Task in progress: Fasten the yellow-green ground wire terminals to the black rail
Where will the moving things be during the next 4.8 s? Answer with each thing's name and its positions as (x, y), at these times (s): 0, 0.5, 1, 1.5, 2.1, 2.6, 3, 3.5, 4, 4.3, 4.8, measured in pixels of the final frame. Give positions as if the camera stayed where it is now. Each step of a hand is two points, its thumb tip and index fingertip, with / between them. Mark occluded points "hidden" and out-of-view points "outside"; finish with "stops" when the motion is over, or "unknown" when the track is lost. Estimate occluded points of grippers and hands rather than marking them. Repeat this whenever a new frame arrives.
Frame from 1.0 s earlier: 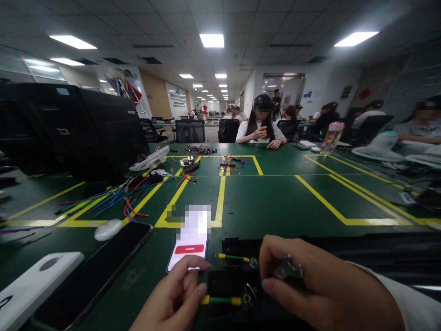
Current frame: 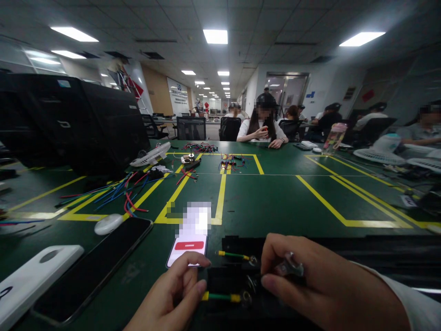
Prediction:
silver open-end wrench: (277, 271) (270, 284) (275, 275) (270, 286) (272, 281) (272, 285) (278, 274) (272, 281) (269, 282) (271, 277) (269, 287)
right hand: (270, 279)/(270, 284) (268, 293)/(266, 287) (266, 284)/(269, 286) (264, 295)/(265, 293) (267, 287)/(265, 289) (267, 295)/(264, 299) (268, 288)/(262, 293) (265, 293)/(266, 291) (262, 288)/(259, 295) (269, 281)/(268, 293) (263, 295)/(262, 295)

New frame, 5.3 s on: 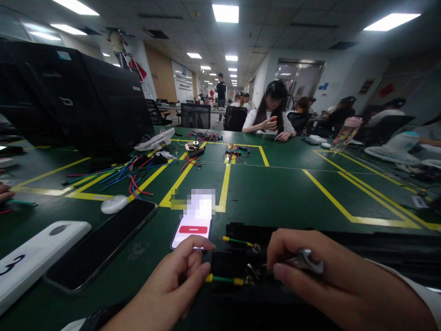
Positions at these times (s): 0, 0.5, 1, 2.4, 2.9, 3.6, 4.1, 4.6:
silver open-end wrench: (286, 265) (277, 277) (286, 264) (285, 267) (279, 273) (283, 270) (289, 260) (282, 271)
right hand: (279, 269)/(275, 280) (273, 286)/(268, 287) (275, 267)/(273, 280) (274, 276)/(278, 274) (270, 282)/(272, 281) (279, 276)/(277, 280) (274, 260)/(284, 271) (278, 275)/(275, 278)

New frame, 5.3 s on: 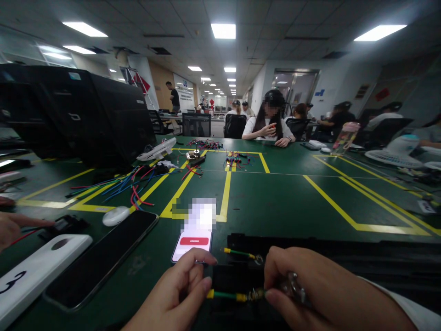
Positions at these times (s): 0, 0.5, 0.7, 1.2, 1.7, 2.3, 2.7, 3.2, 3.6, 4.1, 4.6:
silver open-end wrench: (282, 289) (289, 279) (286, 283) (283, 286) (285, 291) (281, 294) (288, 285) (283, 289) (280, 291) (286, 285) (280, 293)
right hand: (280, 294)/(275, 300) (287, 282)/(282, 295) (283, 283)/(281, 291) (274, 293)/(278, 296) (274, 294)/(273, 297) (280, 295)/(270, 303) (279, 291)/(281, 302) (279, 295)/(274, 304) (277, 293)/(268, 304) (284, 292)/(281, 293) (275, 304)/(273, 302)

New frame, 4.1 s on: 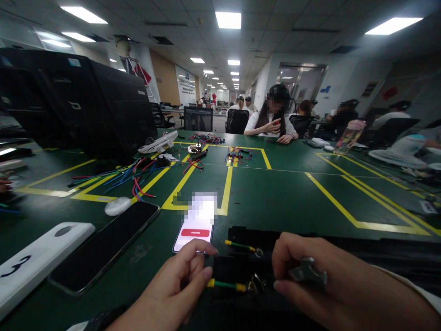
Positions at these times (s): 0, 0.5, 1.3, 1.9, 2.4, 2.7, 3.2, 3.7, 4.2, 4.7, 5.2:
silver open-end wrench: (288, 276) (281, 284) (279, 282) (290, 281) (282, 290) (283, 289) (287, 284) (282, 290) (290, 285) (285, 291) (286, 288)
right hand: (285, 283)/(284, 284) (276, 294)/(275, 292) (283, 293)/(272, 296) (285, 290)/(282, 291) (280, 297)/(276, 299) (284, 297)/(274, 301) (284, 291)/(281, 291) (280, 294)/(275, 296) (285, 288)/(279, 296) (279, 299)/(277, 297) (286, 289)/(278, 294)

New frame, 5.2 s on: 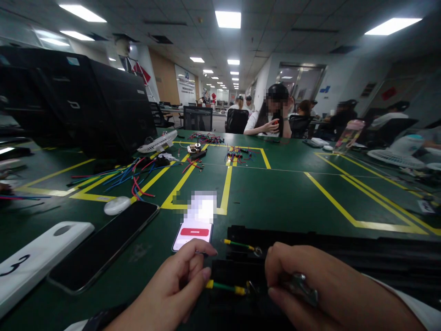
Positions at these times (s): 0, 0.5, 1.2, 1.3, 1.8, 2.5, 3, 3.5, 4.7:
silver open-end wrench: (284, 286) (284, 289) (284, 287) (291, 277) (285, 290) (281, 290) (290, 283) (281, 290) (284, 286)
right hand: (285, 287)/(276, 292) (280, 300)/(279, 297) (284, 291)/(275, 294) (284, 285)/(279, 289) (278, 299)/(279, 297) (278, 295)/(272, 297) (284, 291)/(282, 291) (280, 291)/(274, 294) (284, 288)/(278, 293)

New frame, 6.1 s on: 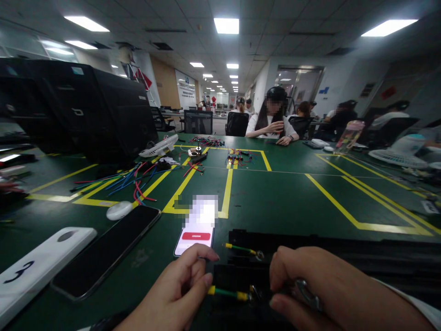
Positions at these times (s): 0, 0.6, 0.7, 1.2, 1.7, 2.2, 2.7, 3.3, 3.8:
silver open-end wrench: (289, 291) (304, 276) (300, 286) (285, 295) (293, 287) (303, 306) (294, 299) (309, 279) (306, 303)
right hand: (288, 299)/(278, 302) (295, 287)/(293, 293) (297, 294)/(293, 293) (290, 301)/(283, 301) (291, 293)/(285, 296) (291, 310)/(294, 309) (291, 302)/(287, 304) (300, 279)/(294, 281) (294, 301)/(298, 311)

